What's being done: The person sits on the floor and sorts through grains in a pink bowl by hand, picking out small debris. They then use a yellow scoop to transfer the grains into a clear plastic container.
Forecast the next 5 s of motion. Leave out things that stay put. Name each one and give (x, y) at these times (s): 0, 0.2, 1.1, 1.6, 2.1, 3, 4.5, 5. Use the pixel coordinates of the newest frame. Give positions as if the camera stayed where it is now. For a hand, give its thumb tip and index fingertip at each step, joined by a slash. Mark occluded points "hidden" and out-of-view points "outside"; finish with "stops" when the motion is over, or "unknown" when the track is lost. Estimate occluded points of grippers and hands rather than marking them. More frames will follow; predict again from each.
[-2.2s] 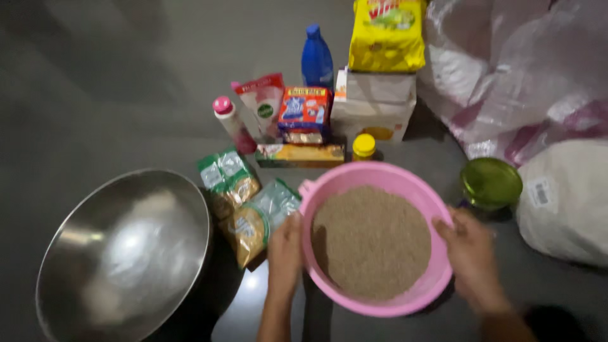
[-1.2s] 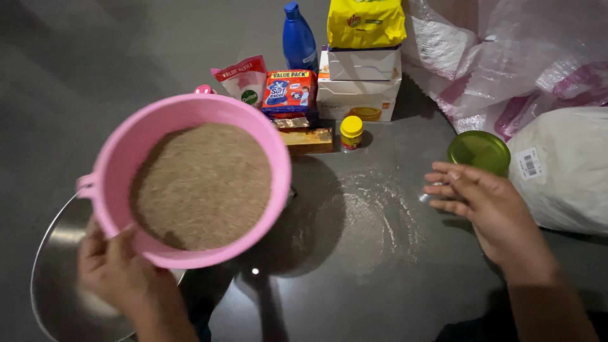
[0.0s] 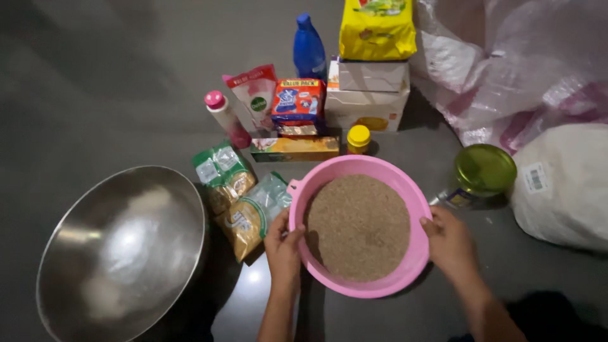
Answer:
pink sieve bowl of grains: (361, 226) (362, 222) (358, 227) (375, 214) (378, 217) (379, 212) (372, 230) (372, 230)
left hand: (301, 226)/(296, 204) (300, 225)/(295, 204) (283, 210)/(300, 208) (292, 217)/(293, 204) (296, 225)/(297, 209) (298, 225)/(299, 210) (411, 248)/(414, 214) (437, 248)/(422, 194)
right hand: (423, 216)/(423, 209) (433, 216)/(428, 212) (451, 205)/(433, 217) (465, 209)/(454, 202) (466, 219)/(456, 209) (460, 212)/(454, 205) (420, 211)/(379, 198) (447, 203)/(401, 184)

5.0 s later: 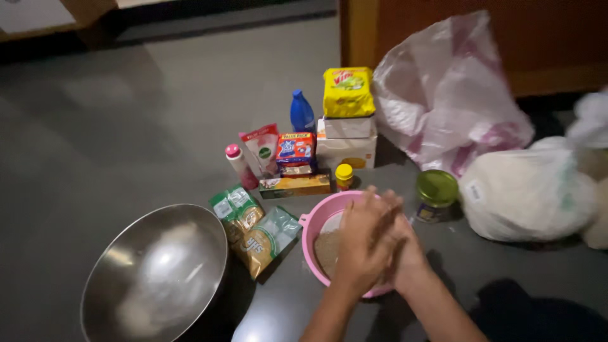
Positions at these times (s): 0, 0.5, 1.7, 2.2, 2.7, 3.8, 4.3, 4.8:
clear plastic jar with purple label: (434, 202) (434, 202) (434, 202) (434, 202) (426, 191) (356, 211) (357, 222) (338, 215)
green jar lid: (437, 186) (437, 186) (437, 186) (437, 186) (428, 176) (386, 197) (380, 209) (433, 195)
yellow plastic scoop: hidden outside outside (483, 171) (435, 152) (374, 172) (369, 181) (421, 165)
left hand: (385, 227)/(373, 194) (396, 218)/(391, 209) (433, 222)/(428, 208) (371, 243)/(369, 231) (385, 255)/(370, 230) (340, 208)/(330, 191) (326, 203)/(343, 210) (302, 200)/(337, 219)
right hand: (396, 203)/(366, 196) (517, 225)/(517, 194) outside (494, 197)/(476, 191) (417, 183)/(446, 161) (380, 196)/(376, 197) (369, 237)/(377, 187) (424, 224)/(433, 173)

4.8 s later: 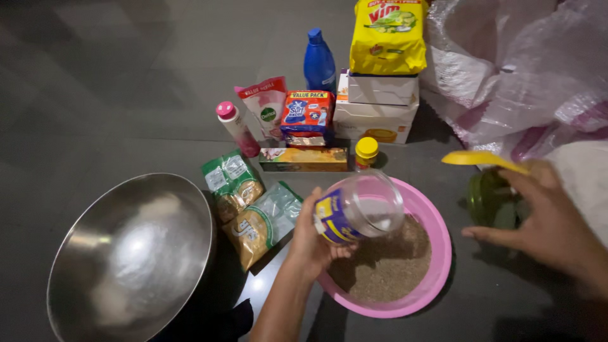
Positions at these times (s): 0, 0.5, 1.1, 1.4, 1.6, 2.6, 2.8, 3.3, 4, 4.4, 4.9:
pink sieve bowl of grains: (382, 247) (382, 247) (382, 247) (382, 247) (382, 247) (382, 247) (375, 249) (370, 279) stops
clear plastic jar with purple label: (357, 209) (321, 199) (320, 203) (303, 228) (299, 225) (294, 227) (292, 226) (274, 225) (277, 224) (287, 228) (287, 228)
green jar lid: (492, 202) (471, 223) (461, 240) stops
yellow plastic scoop: (483, 160) (483, 193) (468, 210) (436, 215) (425, 214) (410, 198) (426, 187) (454, 210) (464, 241) (449, 239) (449, 239)
left hand: (314, 189)/(356, 216) (284, 196)/(324, 189) (279, 219)/(311, 215) (313, 272)/(303, 220) (317, 270)/(293, 214) (311, 269)/(287, 213) (306, 268)/(288, 214) (289, 263)/(270, 214) (293, 261)/(270, 212) (302, 268)/(277, 212) (301, 268)/(275, 212)
right hand: (472, 237)/(496, 171) (462, 238)/(489, 207) (456, 242)/(446, 223) (439, 248)/(445, 211) (434, 246)/(444, 224) (443, 216)/(442, 213) (446, 213)/(439, 216) (484, 229)/(478, 235) (467, 242)/(475, 246) (373, 235)/(373, 230) (372, 241)/(371, 235)

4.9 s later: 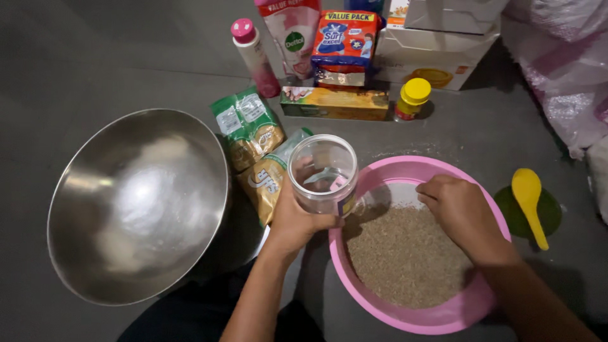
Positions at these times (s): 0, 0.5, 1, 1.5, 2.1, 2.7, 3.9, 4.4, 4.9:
green jar lid: (527, 211) (527, 211) (527, 211) (527, 211) (527, 211) (527, 211) (527, 211) (529, 199) (555, 184)
yellow plastic scoop: (529, 204) (529, 204) (529, 204) (529, 204) (529, 204) (529, 204) (529, 204) (541, 209) (461, 146)
right hand: (421, 199)/(420, 191) (422, 198)/(426, 200) (480, 152)/(482, 146) (483, 151)/(485, 145) (492, 151)/(487, 146) (483, 166)/(480, 158) (550, 174)/(541, 151) (525, 231)/(519, 172) (558, 217)/(527, 162)

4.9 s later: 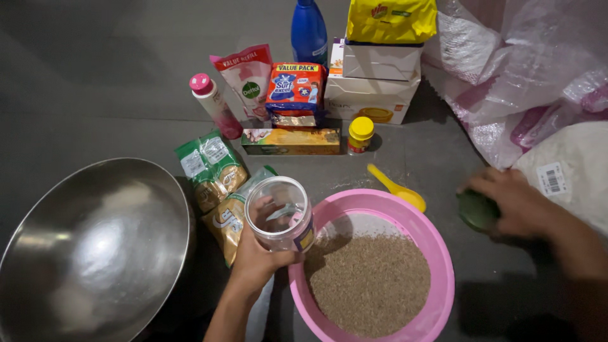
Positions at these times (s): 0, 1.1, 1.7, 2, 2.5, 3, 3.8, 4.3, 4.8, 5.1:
clear plastic jar with purple label: (281, 217) (280, 218) (281, 218) (280, 218) (281, 218) (282, 217) (284, 212) (284, 210) (273, 208) (266, 206)
green jar lid: (479, 209) (446, 187) (436, 188) (436, 187) (443, 184) (459, 192) (473, 176) (481, 253) stops
yellow plastic scoop: (399, 190) (399, 190) (399, 190) (399, 190) (399, 190) (399, 190) (399, 190) (399, 190) (399, 183) (481, 231)
left hand: (301, 260)/(273, 198) (301, 261)/(273, 199) (302, 263)/(273, 200) (302, 263)/(273, 199) (301, 263)/(273, 201) (302, 261)/(272, 199) (301, 254)/(271, 193) (298, 253)/(272, 192) (293, 251)/(262, 193) (290, 248)/(253, 193)
right hand: (492, 236)/(461, 189) (452, 208)/(452, 191) (429, 208)/(429, 166) (428, 208)/(427, 166) (432, 204)/(438, 164) (443, 212)/(454, 171) (451, 176)/(485, 169) (460, 248)/(476, 226) (394, 172)/(401, 171) (469, 212)/(483, 204)

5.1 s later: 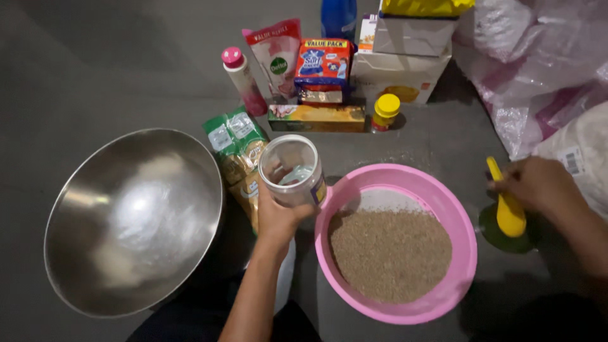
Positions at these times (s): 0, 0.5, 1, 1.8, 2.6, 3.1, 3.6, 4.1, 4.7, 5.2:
clear plastic jar with purple label: (294, 173) (289, 176) (275, 173) (280, 173) (282, 173) stops
left hand: (318, 213)/(281, 161) (314, 212)/(280, 166) (303, 206)/(264, 167) (306, 207)/(269, 165) (309, 209)/(273, 165) stops
right hand: (491, 187)/(506, 180) (429, 200)/(424, 192) (425, 209)/(407, 197) (414, 205)/(395, 187) (414, 192)/(402, 164) (396, 210)/(387, 156) (383, 217)/(378, 159) (408, 187)/(418, 138) (377, 219)/(375, 161) (391, 204)/(382, 151)

